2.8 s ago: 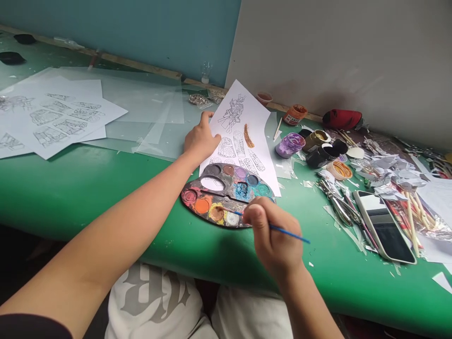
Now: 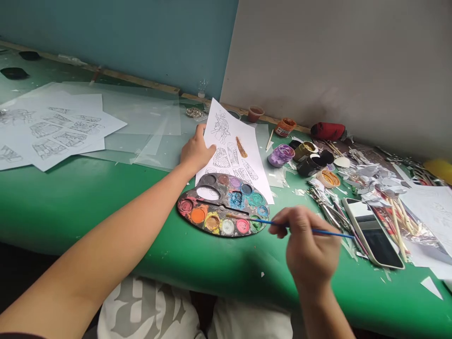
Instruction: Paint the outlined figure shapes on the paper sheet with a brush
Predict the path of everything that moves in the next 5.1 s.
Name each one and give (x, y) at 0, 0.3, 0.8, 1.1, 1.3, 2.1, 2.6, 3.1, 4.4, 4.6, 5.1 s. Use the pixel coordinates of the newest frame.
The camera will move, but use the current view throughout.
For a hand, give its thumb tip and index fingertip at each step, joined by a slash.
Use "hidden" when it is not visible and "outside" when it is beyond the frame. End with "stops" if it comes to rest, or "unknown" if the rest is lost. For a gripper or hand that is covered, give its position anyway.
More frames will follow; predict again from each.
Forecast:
thin blue paintbrush: (290, 226) (259, 235) (259, 237) (262, 233) (257, 240) (261, 235) (262, 235) (263, 231) (258, 243) (257, 245) (262, 234)
right hand: (293, 206)/(276, 228) (257, 215)/(248, 238) (253, 218)/(246, 240) (253, 217)/(246, 240) (249, 221)/(242, 244) (253, 220)/(245, 241) (253, 221)/(246, 245) (250, 215)/(247, 238) (253, 226)/(245, 246) (255, 230)/(245, 249) (255, 218)/(247, 241)

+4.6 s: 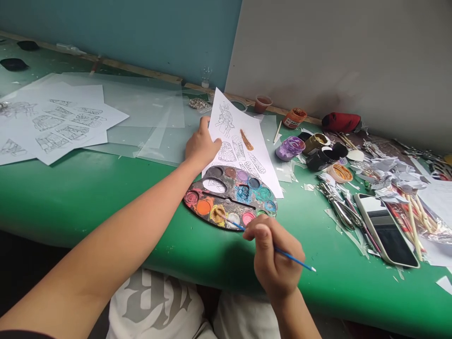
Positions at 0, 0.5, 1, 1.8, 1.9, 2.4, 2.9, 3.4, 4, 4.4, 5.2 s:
thin blue paintbrush: (266, 243) (273, 231) (274, 231) (319, 197) (316, 182) (283, 149) (280, 155) (278, 142) (268, 146) (285, 147) (277, 159)
paper sheet with partly painted figure outlines: (238, 147) (238, 148) (239, 148) (237, 147) (238, 146) (239, 147) (238, 148) (235, 157) (238, 165) stops
left hand: (216, 141)/(213, 121) (216, 140)/(213, 122) (216, 141)/(213, 121) (215, 137)/(208, 115) (216, 138)/(209, 115) (216, 140)/(211, 120) (212, 139)/(203, 113) (213, 146)/(222, 147) (217, 148)/(228, 152) (227, 157)/(228, 148) (229, 162)/(230, 152)
right hand: (264, 227)/(253, 246) (265, 215)/(256, 238) (264, 213)/(256, 237) (357, 182)/(309, 191) (348, 164)/(313, 180) (275, 135)/(268, 150) (284, 143)/(276, 155) (274, 129)/(266, 142) (256, 139)/(256, 147) (276, 135)/(272, 148) (264, 150)/(263, 163)

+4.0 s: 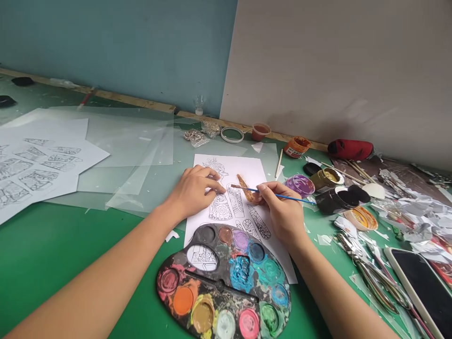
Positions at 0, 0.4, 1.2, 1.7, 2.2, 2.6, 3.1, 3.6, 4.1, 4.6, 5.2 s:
thin blue paintbrush: (273, 194) (295, 204) (286, 219) (288, 219) (286, 220) (289, 218) (287, 218) (287, 218) (286, 216) (288, 214) (286, 217)
left hand: (211, 190)/(225, 193) (223, 201)/(225, 188) (226, 209)/(227, 194) stops
right hand: (258, 185)/(257, 192) (282, 188)/(278, 200) (267, 206)/(267, 219) (267, 206)/(267, 220) (267, 206)/(268, 220) (270, 203)/(269, 217) (268, 203)/(267, 217) (268, 203)/(267, 218) (268, 201)/(268, 215) (271, 198)/(270, 214) (267, 203)/(268, 219)

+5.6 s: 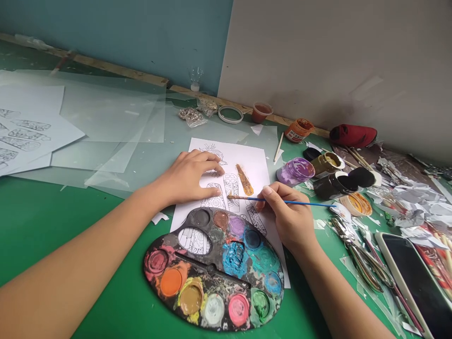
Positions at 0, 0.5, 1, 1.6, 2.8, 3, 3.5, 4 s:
right hand: (260, 186)/(260, 203) (262, 186)/(262, 203) (265, 186)/(264, 202) (260, 185)/(261, 202) (268, 187)/(268, 192) (264, 187)/(267, 191) (263, 186)/(264, 193) (261, 188)/(263, 195)

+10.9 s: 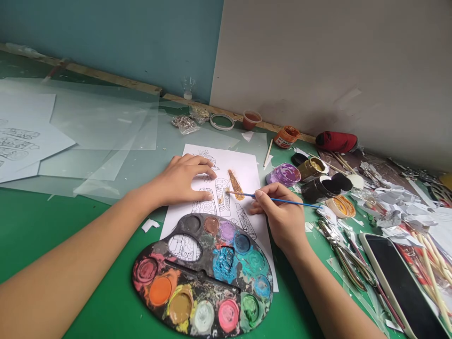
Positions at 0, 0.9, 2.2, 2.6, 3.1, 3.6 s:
thin blue paintbrush: (273, 199) (278, 197) (264, 196) (262, 196) (264, 195) (266, 196)
right hand: (253, 191)/(259, 199) (259, 188)/(263, 196) (243, 192)/(249, 196) stops

